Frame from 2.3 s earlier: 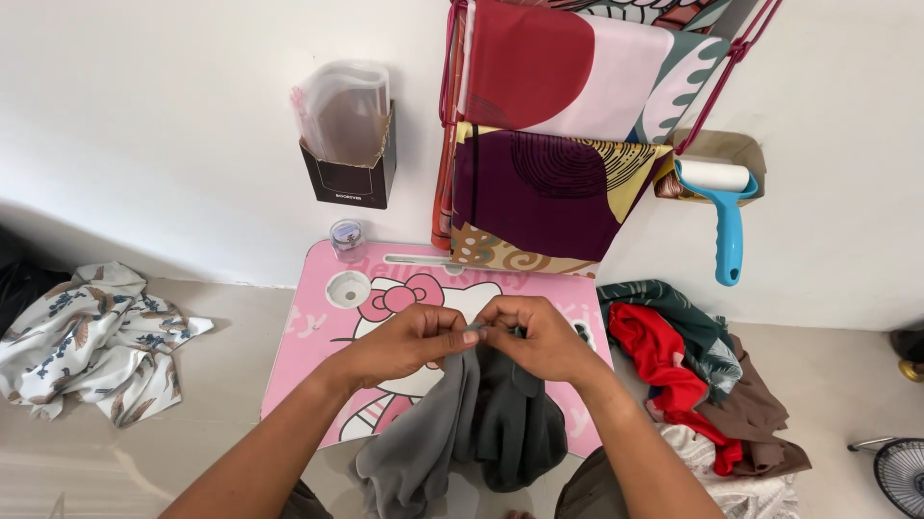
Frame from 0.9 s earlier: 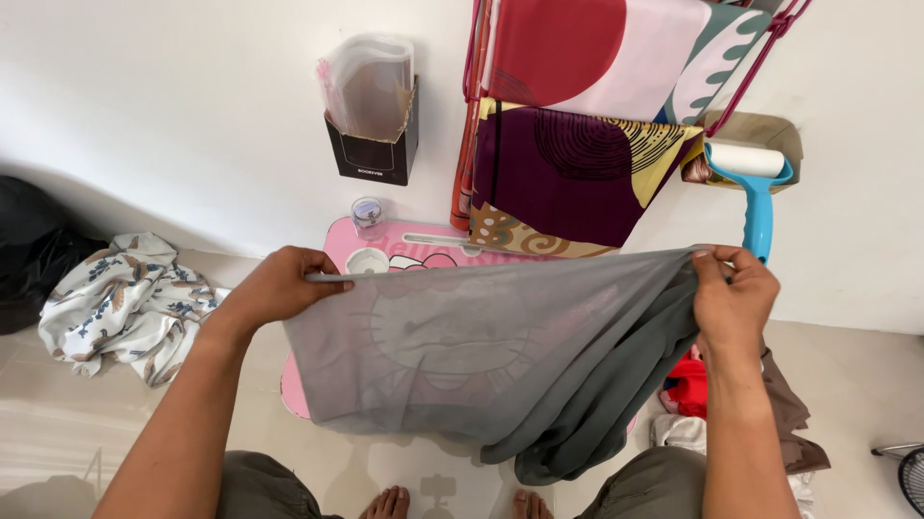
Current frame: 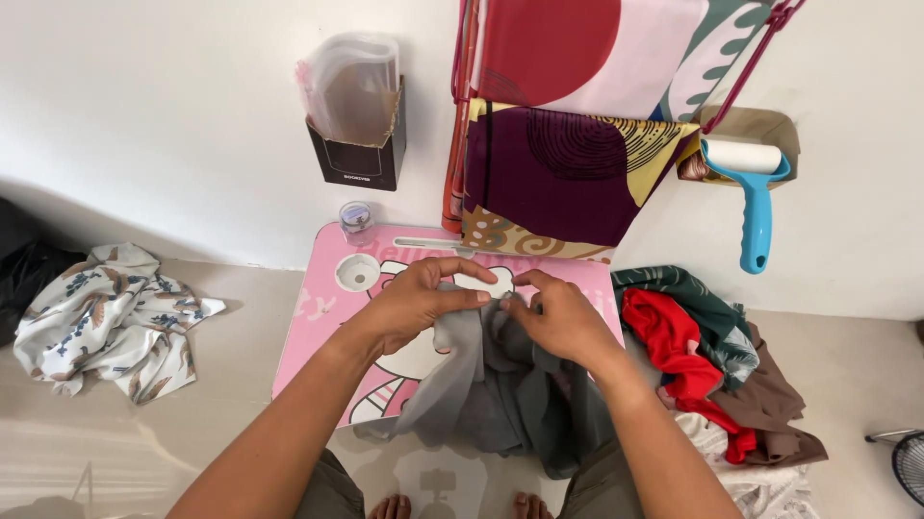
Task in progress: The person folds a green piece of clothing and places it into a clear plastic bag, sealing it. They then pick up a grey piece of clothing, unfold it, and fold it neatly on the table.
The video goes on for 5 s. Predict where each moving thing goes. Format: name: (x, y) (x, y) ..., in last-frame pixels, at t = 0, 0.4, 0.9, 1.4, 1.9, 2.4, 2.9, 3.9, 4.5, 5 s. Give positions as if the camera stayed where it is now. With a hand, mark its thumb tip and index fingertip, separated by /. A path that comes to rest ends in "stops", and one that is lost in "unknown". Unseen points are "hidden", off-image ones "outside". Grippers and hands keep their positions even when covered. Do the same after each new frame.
grey cloth: (498, 386) (499, 383) (504, 387) (515, 385) (517, 376) (514, 387) (506, 389) stops
left hand: (488, 297)/(489, 277) (483, 259)/(503, 273) (496, 306)/(506, 287) (507, 306)/(514, 302) (498, 304)/(511, 298) (524, 324)/(526, 322) (518, 320)/(518, 323) (519, 321)/(520, 320) (515, 310)/(517, 315) (511, 307)/(522, 311)
right hand: (512, 303)/(514, 285) (512, 292)/(519, 260) (515, 292)/(514, 295) (516, 295)/(518, 296) (552, 292)/(539, 268) (525, 298)/(532, 275) (535, 300)/(534, 280) (530, 303)/(539, 280) (533, 296)/(526, 293) (528, 295)/(525, 295)

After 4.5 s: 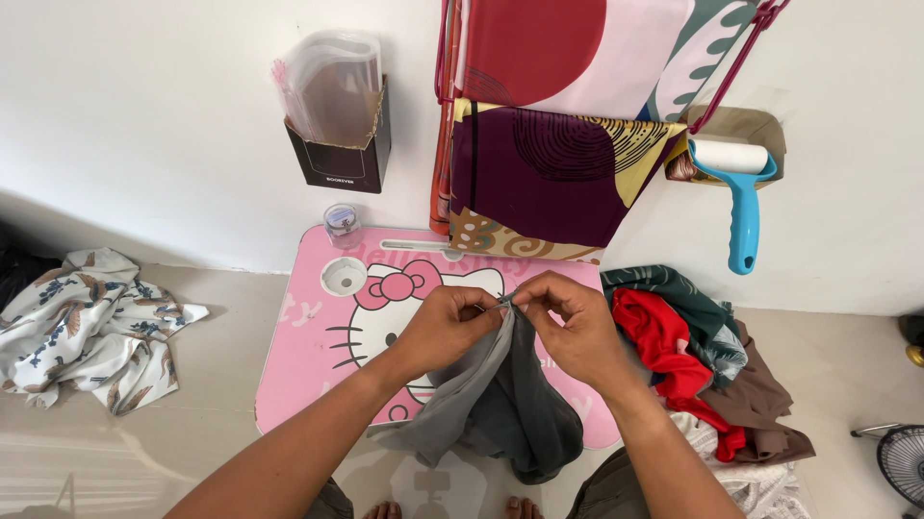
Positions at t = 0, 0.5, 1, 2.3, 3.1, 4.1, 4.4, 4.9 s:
grey cloth: (494, 396) (493, 396) (492, 397) (492, 401) (479, 462) (502, 463) (534, 445) (567, 434)
left hand: (502, 316)/(505, 322) (498, 314)/(510, 318) (494, 309)/(505, 311) (497, 320)/(504, 315) (485, 367)/(491, 351) (482, 420)/(464, 425) (451, 402)/(454, 389) (357, 371)/(357, 368)
right hand: (521, 302)/(512, 300) (515, 302)/(512, 302) (514, 297)/(510, 298) (510, 307)/(512, 303) (528, 380)/(530, 379) (599, 385)/(620, 382) (714, 384)/(735, 375) (862, 375)/(877, 373)

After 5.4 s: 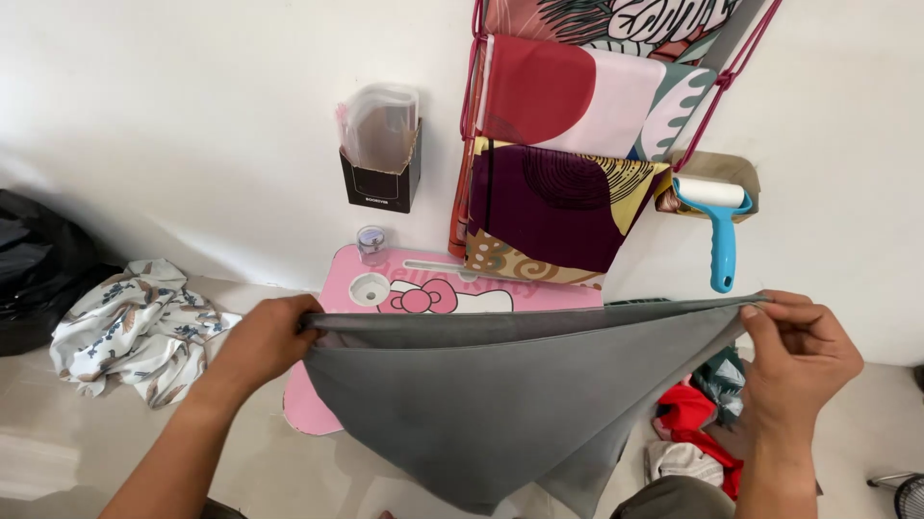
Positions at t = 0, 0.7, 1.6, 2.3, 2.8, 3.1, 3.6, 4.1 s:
grey cloth: (508, 396) (495, 390) (471, 402) (502, 399) (513, 405) (513, 406) (506, 399) (455, 381)
left hand: (306, 333)/(318, 327) (303, 331)/(297, 325) (267, 320)/(262, 309) (304, 332)/(305, 335) (308, 367)/(303, 369) (305, 324)/(281, 347) (260, 316)/(255, 307) (138, 236)/(121, 189)
right hand: (749, 307)/(765, 311) (760, 299)/(774, 302) (763, 314)/(780, 315) (762, 304)/(777, 306) (764, 297)/(783, 299) (785, 296)/(805, 304) (785, 306)/(805, 311) (807, 293)/(844, 271)

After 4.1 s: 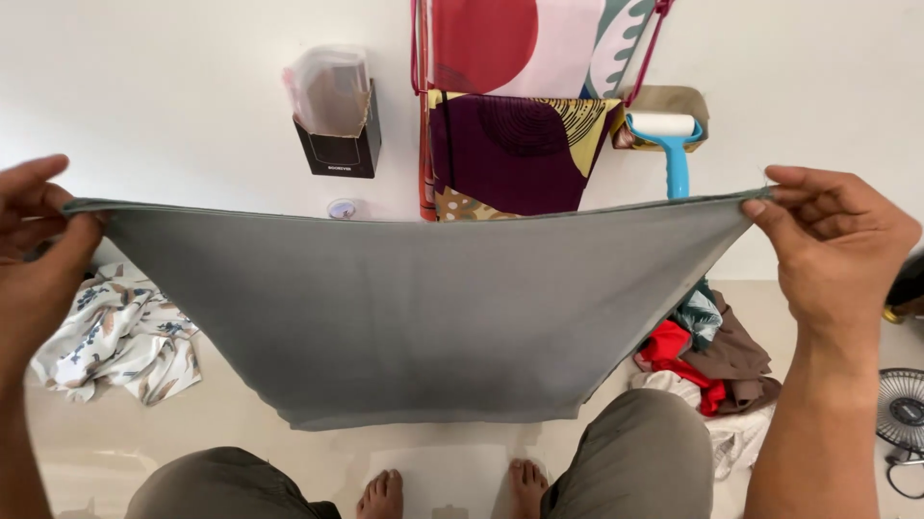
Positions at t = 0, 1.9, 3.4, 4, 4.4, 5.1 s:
grey cloth: (426, 314) (437, 287) (432, 269) (430, 272) (429, 278) (429, 305)
left hand: (90, 211)/(63, 162) (149, 134)/(141, 121) (279, 307)/(283, 295) (263, 320)/(275, 314) (277, 312)/(290, 305) (327, 395)/(323, 340)
right hand: (745, 195)/(774, 169) (749, 182)/(769, 178) (582, 310)/(583, 300) (585, 326)/(588, 320) (574, 324)/(573, 320) (573, 394)/(564, 355)

